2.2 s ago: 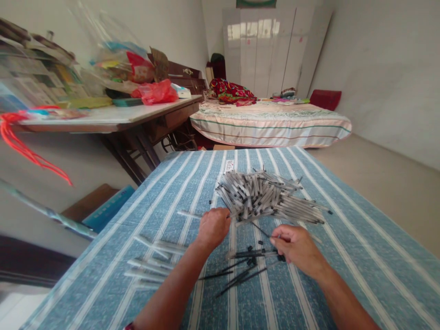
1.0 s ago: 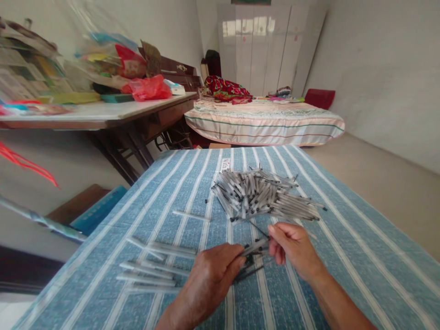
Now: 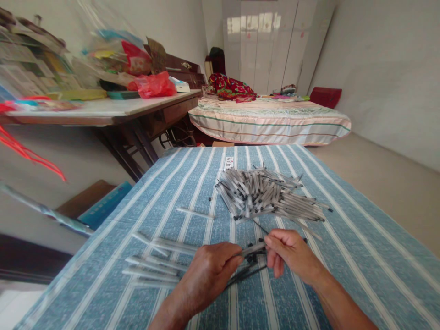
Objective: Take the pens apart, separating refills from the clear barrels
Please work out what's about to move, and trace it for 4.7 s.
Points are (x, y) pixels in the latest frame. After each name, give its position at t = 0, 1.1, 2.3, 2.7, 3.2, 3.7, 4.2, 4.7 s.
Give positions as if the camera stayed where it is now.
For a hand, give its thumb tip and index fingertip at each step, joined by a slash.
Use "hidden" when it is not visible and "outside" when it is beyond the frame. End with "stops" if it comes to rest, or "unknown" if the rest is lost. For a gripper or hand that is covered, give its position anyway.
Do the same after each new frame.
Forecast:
clear-barreled pen: (252, 248) (251, 249) (252, 251) (188, 240) hidden hidden hidden (192, 231)
clear-barreled pen: hidden hidden hidden hidden hidden hidden (234, 212) (257, 239)
left hand: (241, 258)/(238, 271) (240, 257)/(236, 272) (238, 257)/(234, 273) (192, 241)/(193, 242) (197, 225)/(201, 220) (229, 214)/(235, 215) (231, 214)/(234, 218) (250, 240)/(255, 240)
right hand: (266, 239)/(268, 251) (265, 241)/(264, 247) (268, 245)/(269, 246) (278, 236)/(281, 241) (275, 239)/(276, 246) (274, 235)/(274, 241) (272, 235)/(273, 242) (265, 234)/(267, 251)

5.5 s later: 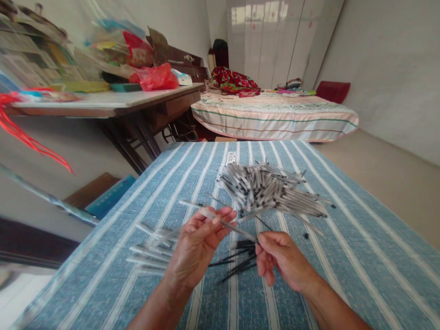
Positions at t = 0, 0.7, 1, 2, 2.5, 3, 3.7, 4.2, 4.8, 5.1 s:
clear-barreled pen: (228, 225) (240, 250) (241, 248) (242, 247) (241, 246) (241, 247) (185, 227) (183, 229) (179, 232) (178, 234)
clear-barreled pen: hidden hidden hidden hidden hidden hidden hidden hidden (232, 194) (239, 223)
left hand: (220, 219)/(217, 216) (229, 259)/(225, 270) (231, 257)/(227, 267) (230, 255)/(229, 264) (230, 253)/(228, 264) (232, 254)/(229, 264) (181, 234)/(178, 239) (208, 208)/(210, 207) (229, 203)/(232, 207) (231, 236)/(235, 240)
right hand: (260, 235)/(258, 255) (257, 250)/(258, 254) (260, 240)/(260, 253) (258, 244)/(258, 243) (260, 238)/(262, 247) (260, 243)/(259, 241) (276, 231)/(279, 239) (272, 232)/(276, 240) (271, 230)/(273, 238) (263, 228)/(266, 243)

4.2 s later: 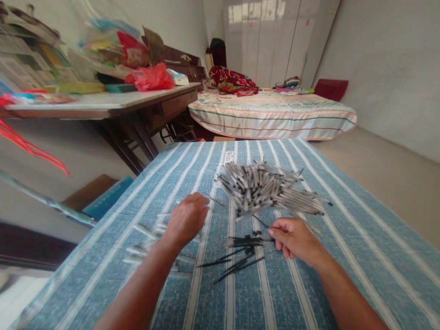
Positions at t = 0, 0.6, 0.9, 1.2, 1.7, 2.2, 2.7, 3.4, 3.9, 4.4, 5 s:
clear-barreled pen: hidden (230, 194) (236, 223) (247, 240) (243, 243) (244, 242) (245, 242) (245, 244) (245, 242) (230, 241) (188, 221)
left hand: (205, 208)/(207, 207) (226, 203)/(229, 207) (227, 236)/(232, 240) (238, 248)/(241, 254) (238, 249)/(245, 251) (238, 249)/(243, 253) (237, 249)/(242, 252) (238, 250)/(243, 255) (237, 248)/(241, 252) (227, 242)/(232, 245) (188, 218)/(187, 214)
right hand: (269, 231)/(272, 239) (268, 229)/(270, 237) (259, 228)/(263, 243) (257, 231)/(261, 248) (255, 240)/(258, 252) (256, 236)/(259, 246) (255, 242)/(256, 240) (255, 243)/(257, 244) (261, 244)/(264, 239) (265, 232)/(269, 237) (272, 232)/(279, 243)

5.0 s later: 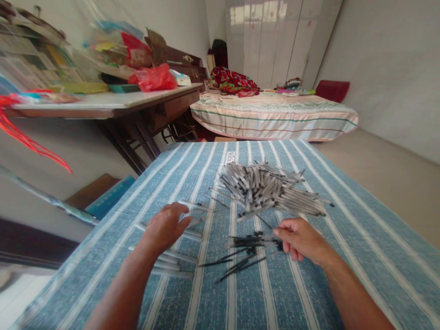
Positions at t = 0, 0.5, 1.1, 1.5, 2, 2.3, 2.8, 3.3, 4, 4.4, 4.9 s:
clear-barreled pen: (190, 220) (187, 218) (182, 215) stops
clear-barreled pen: hidden hidden (248, 210) (247, 212) (252, 216) (253, 228) (231, 236) (230, 232) (231, 229) stops
left hand: (190, 217)/(189, 214) (202, 201)/(203, 203) (246, 213)/(243, 216) (241, 219)/(239, 224) (250, 222)/(242, 229) (253, 243)/(246, 253) (248, 244)/(248, 260) (215, 227)/(213, 228) (217, 228)/(215, 231) stops
right hand: (274, 232)/(281, 243) (273, 229)/(276, 236) (272, 231)/(274, 238) (266, 234)/(267, 240) (264, 234)/(265, 241) (251, 249)/(255, 246) (254, 255)/(252, 260) (260, 235)/(263, 253) (262, 230)/(261, 242) (263, 229)/(260, 241) (263, 232)/(261, 232)

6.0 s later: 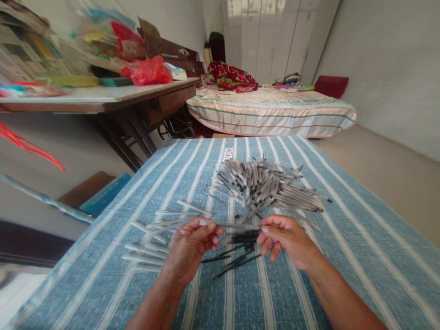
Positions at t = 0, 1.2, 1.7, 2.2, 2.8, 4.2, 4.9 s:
clear-barreled pen: (230, 225) (193, 209) stops
clear-barreled pen: hidden hidden (238, 204) (243, 241) (242, 243) stops
left hand: (216, 225)/(213, 228) (195, 205)/(190, 212) (236, 205)/(237, 207) (221, 255)/(227, 260) (228, 250)/(229, 258) (226, 250)/(223, 261) (226, 248)/(224, 260)
right hand: (261, 229)/(261, 230) (270, 223)/(271, 230) (269, 222)/(270, 230) (267, 218)/(272, 235) (262, 227)/(269, 243) (259, 228)/(262, 242) (260, 228)/(264, 242)

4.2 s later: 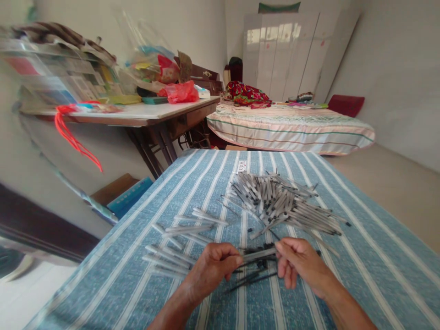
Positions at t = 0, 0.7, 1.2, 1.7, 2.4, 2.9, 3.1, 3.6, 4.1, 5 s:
clear-barreled pen: (256, 256) (258, 255) (259, 253) (248, 252) (196, 228) (194, 236) (193, 239) (192, 248) stops
clear-barreled pen: hidden hidden hidden hidden hidden hidden hidden (275, 215) (281, 241) (257, 255)
left hand: (242, 261)/(239, 272) (243, 259)/(239, 271) (244, 258)/(239, 272) (234, 256)/(229, 268) (188, 235)/(187, 236) (191, 223)/(186, 223) (232, 221)/(230, 222) (272, 216)/(271, 218) (276, 273)/(272, 245) (244, 268)/(246, 280)
right hand: (276, 243)/(278, 258) (277, 242)/(280, 258) (281, 252)/(279, 250) (282, 250)/(281, 252) (290, 248)/(291, 253) (290, 243)/(289, 247) (290, 240)/(289, 246) (291, 233)/(289, 233) (285, 249)/(278, 242) (277, 242)/(278, 256)

